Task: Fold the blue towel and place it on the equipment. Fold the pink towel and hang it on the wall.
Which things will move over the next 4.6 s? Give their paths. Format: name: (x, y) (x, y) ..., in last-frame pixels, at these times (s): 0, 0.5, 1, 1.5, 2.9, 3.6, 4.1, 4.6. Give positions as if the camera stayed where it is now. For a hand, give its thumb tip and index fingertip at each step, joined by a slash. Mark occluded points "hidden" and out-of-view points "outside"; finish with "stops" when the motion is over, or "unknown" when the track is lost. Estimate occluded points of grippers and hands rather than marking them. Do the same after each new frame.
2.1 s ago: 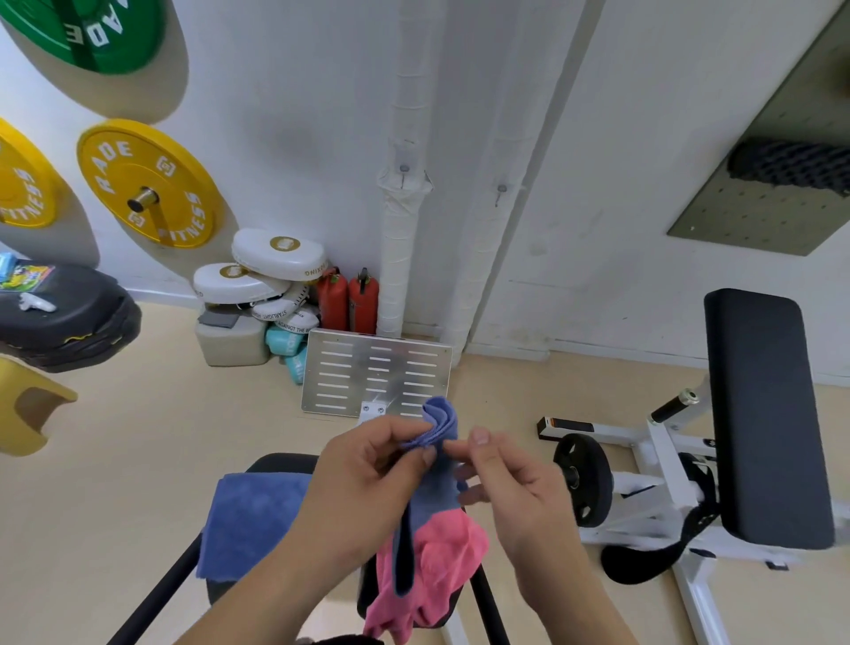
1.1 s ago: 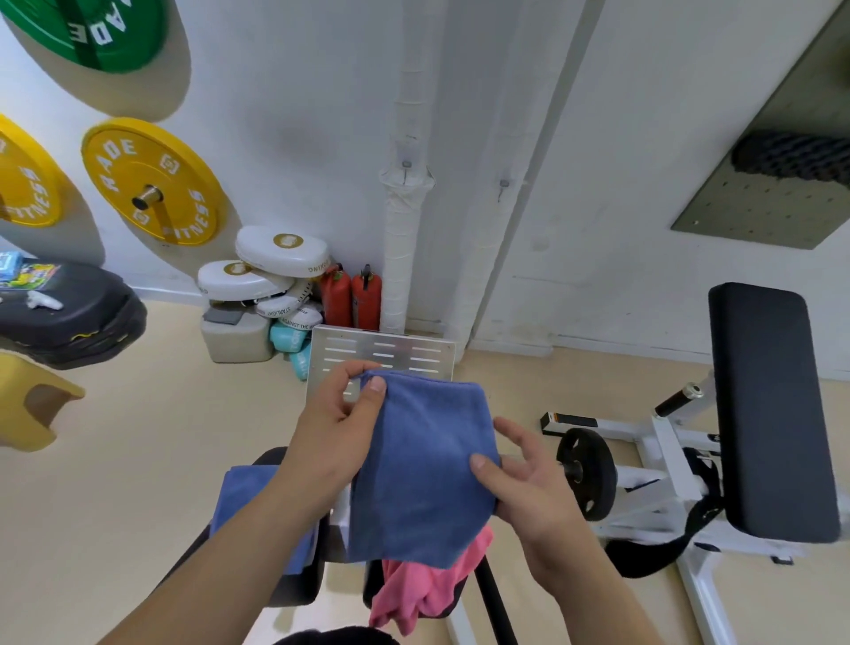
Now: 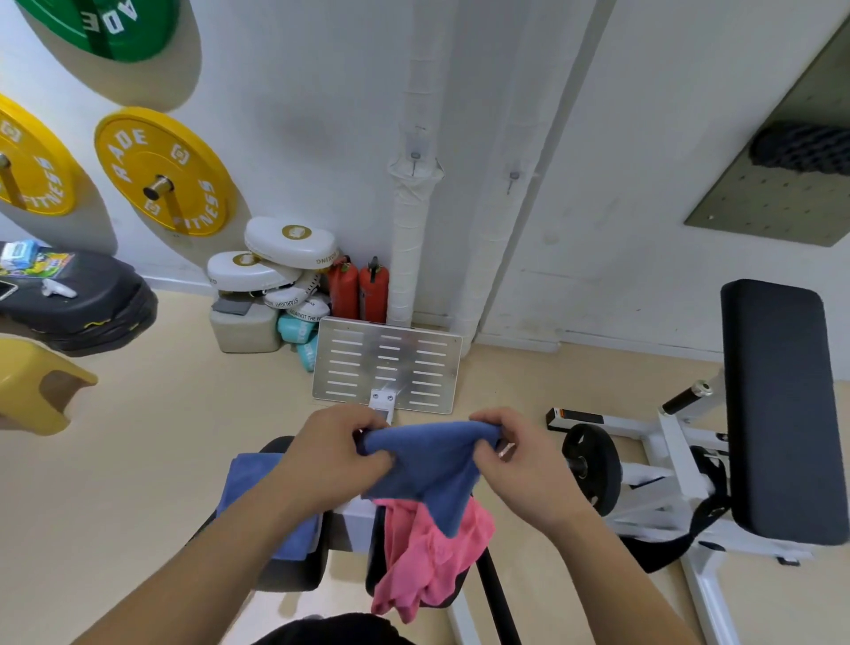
blue towel: (432, 465) (370, 482) (297, 511) (285, 510) (259, 498) stops
pink towel: (428, 556) (428, 556) (428, 556) (428, 556) (428, 556) (460, 481) (481, 523) (662, 636)
left hand: (379, 453)/(388, 447) (323, 414)/(336, 422) (245, 514)/(250, 475) (221, 512)/(218, 488) (289, 520)/(314, 480) (429, 533)/(437, 542) (412, 527)/(418, 540) (467, 495)/(464, 463)
right hand: (486, 449)/(466, 428) (388, 475)/(387, 474) (296, 528)/(306, 493) (290, 542)/(310, 490) (346, 511)/(338, 516) (497, 556)/(486, 561) (464, 553)/(456, 525) (538, 499)/(526, 507)

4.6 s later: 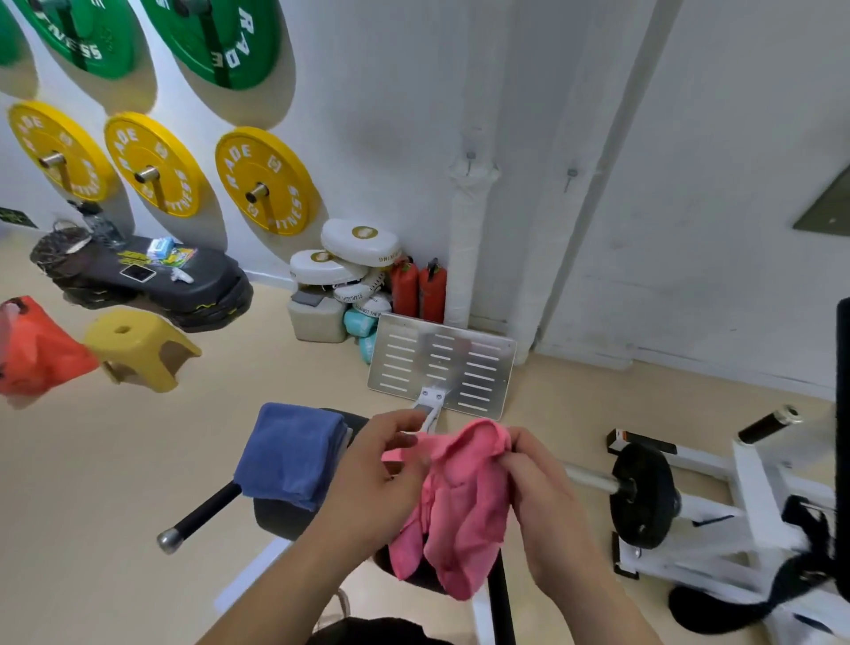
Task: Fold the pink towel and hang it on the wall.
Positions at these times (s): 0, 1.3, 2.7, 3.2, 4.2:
pink towel: (458, 505) (515, 561) (520, 564) (492, 531) (474, 580)
left hand: (428, 446)/(429, 415) (484, 548)/(471, 553) (523, 519)/(547, 515) (447, 516)/(425, 512) (477, 492)/(506, 487)
right hand: (497, 461)/(475, 460) (548, 464)/(539, 485) (527, 521)/(556, 520) (609, 483)/(618, 488) (489, 493)/(488, 498)

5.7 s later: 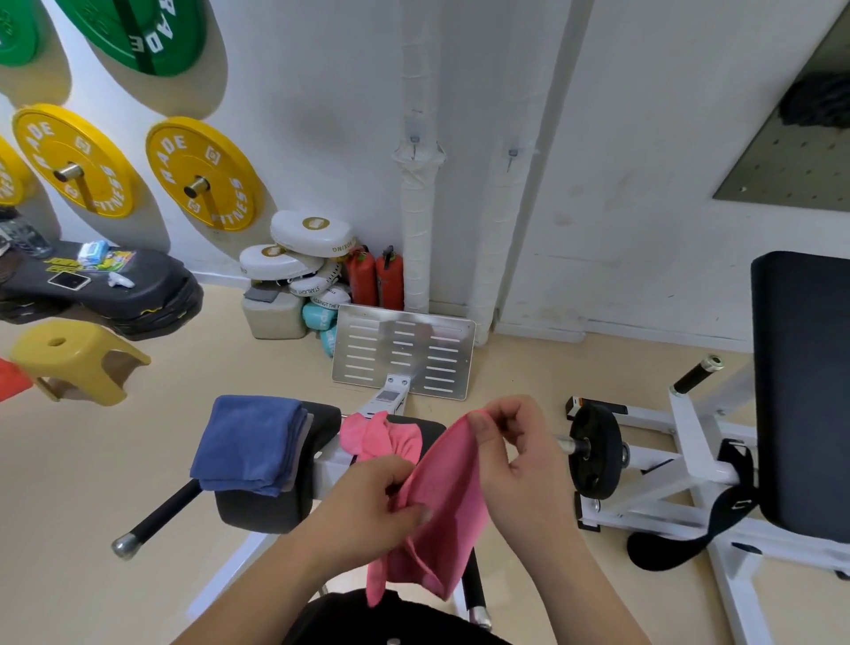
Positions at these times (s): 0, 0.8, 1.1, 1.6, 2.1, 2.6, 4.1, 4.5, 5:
pink towel: (441, 512) (471, 497) (471, 498) (469, 501) (442, 466) (386, 388) (335, 355) (306, 381) (299, 368)
left hand: (421, 511)/(406, 511) (383, 522)/(403, 511) (390, 528)/(416, 516) (386, 548)/(424, 516) (367, 479)/(354, 490) (297, 388)/(283, 384) (257, 298)/(253, 313) (317, 334)/(320, 333) (308, 343)/(315, 334)
right hand: (477, 418)/(480, 426) (539, 407)/(542, 416) (537, 412)/(538, 421) (536, 411)/(536, 419) (521, 389)/(520, 395) (514, 343)/(509, 346) (445, 331)/(436, 340) (337, 330)/(325, 331) (313, 314)/(302, 355)

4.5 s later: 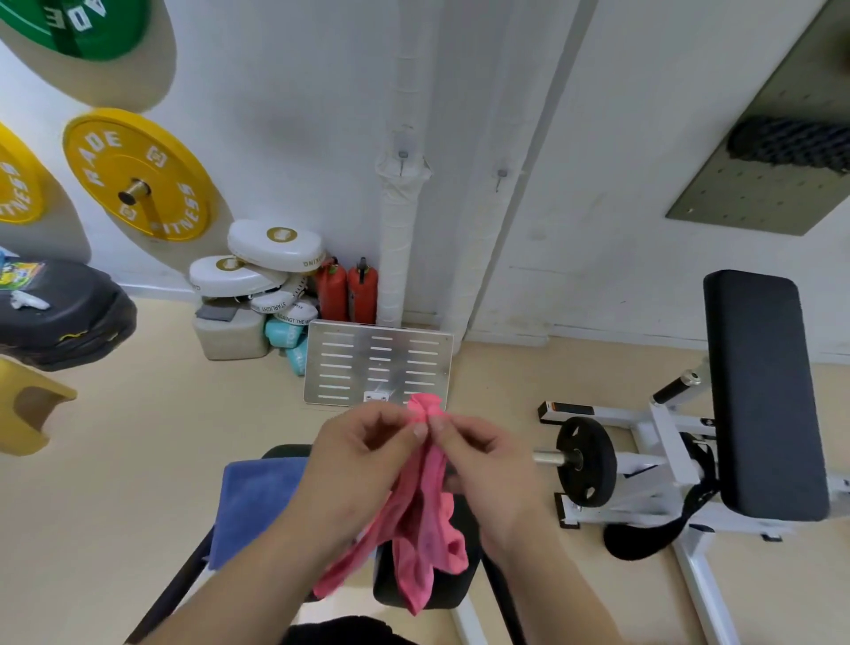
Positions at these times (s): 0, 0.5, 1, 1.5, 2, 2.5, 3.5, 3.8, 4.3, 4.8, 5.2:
pink towel: (414, 485) (415, 477) (403, 472) (410, 445) (417, 490) (442, 485) (443, 490) (418, 502) (419, 500) (411, 497) (362, 501)
left hand: (417, 427)/(423, 428) (414, 443)/(420, 431) (396, 433)/(396, 423) (354, 375)/(363, 370) (364, 422)/(346, 400) (412, 526)/(398, 540) (385, 472)/(413, 507) (403, 454)/(397, 451) (395, 492)/(388, 444) (385, 473)/(384, 457) (331, 463)/(338, 451)
right hand: (435, 419)/(422, 421) (433, 417)/(408, 457) (440, 434)/(450, 400) (447, 433)/(433, 444) (440, 492)/(433, 432) (458, 477)/(459, 436) (463, 493)/(478, 424) (463, 504)/(464, 460) (452, 522)/(453, 495) (454, 451)/(463, 454) (400, 479)/(390, 480)

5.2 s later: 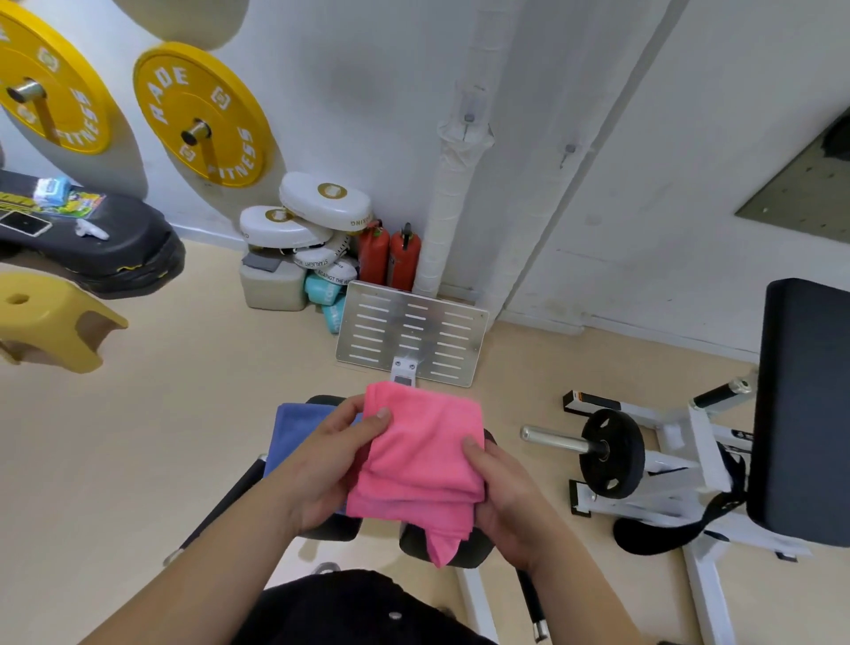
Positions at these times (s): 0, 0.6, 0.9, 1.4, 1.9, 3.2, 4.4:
pink towel: (420, 455) (367, 438) (368, 422) (374, 419) (364, 443) (309, 462) (319, 445)
left hand: (396, 415)/(400, 405) (330, 432)/(327, 450) (309, 423)/(330, 423) (373, 461)/(378, 409) (347, 404)/(367, 376) (283, 426)/(292, 430) (297, 473)/(313, 426)
right hand: (458, 439)/(444, 440) (401, 420)/(396, 413) (412, 415)/(413, 407) (392, 407)/(388, 399) (405, 453)/(395, 430) (355, 428)/(354, 435) (325, 456)/(351, 408)

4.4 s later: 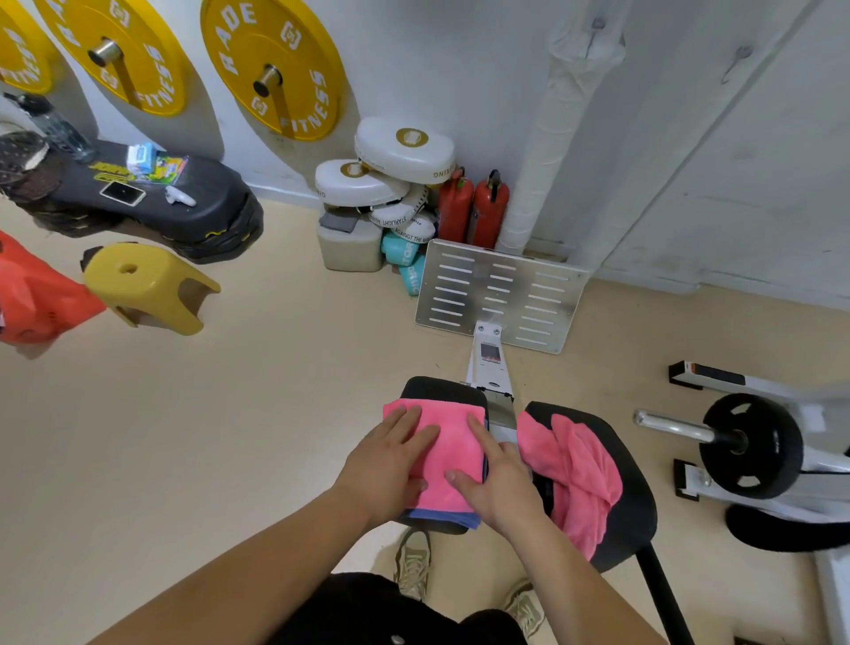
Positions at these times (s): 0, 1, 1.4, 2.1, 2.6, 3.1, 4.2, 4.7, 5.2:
pink towel: (441, 455) (455, 476) stops
pink towel: (579, 476) (615, 506) (787, 620) outside outside outside outside outside outside
left hand: (419, 484)/(430, 430) (596, 480)/(600, 482) (747, 500)/(782, 500) outside outside outside outside (774, 587)/(787, 593) outside
right hand: (448, 468)/(471, 411) (741, 610)/(726, 610) (736, 559)/(732, 550) outside outside outside outside outside outside

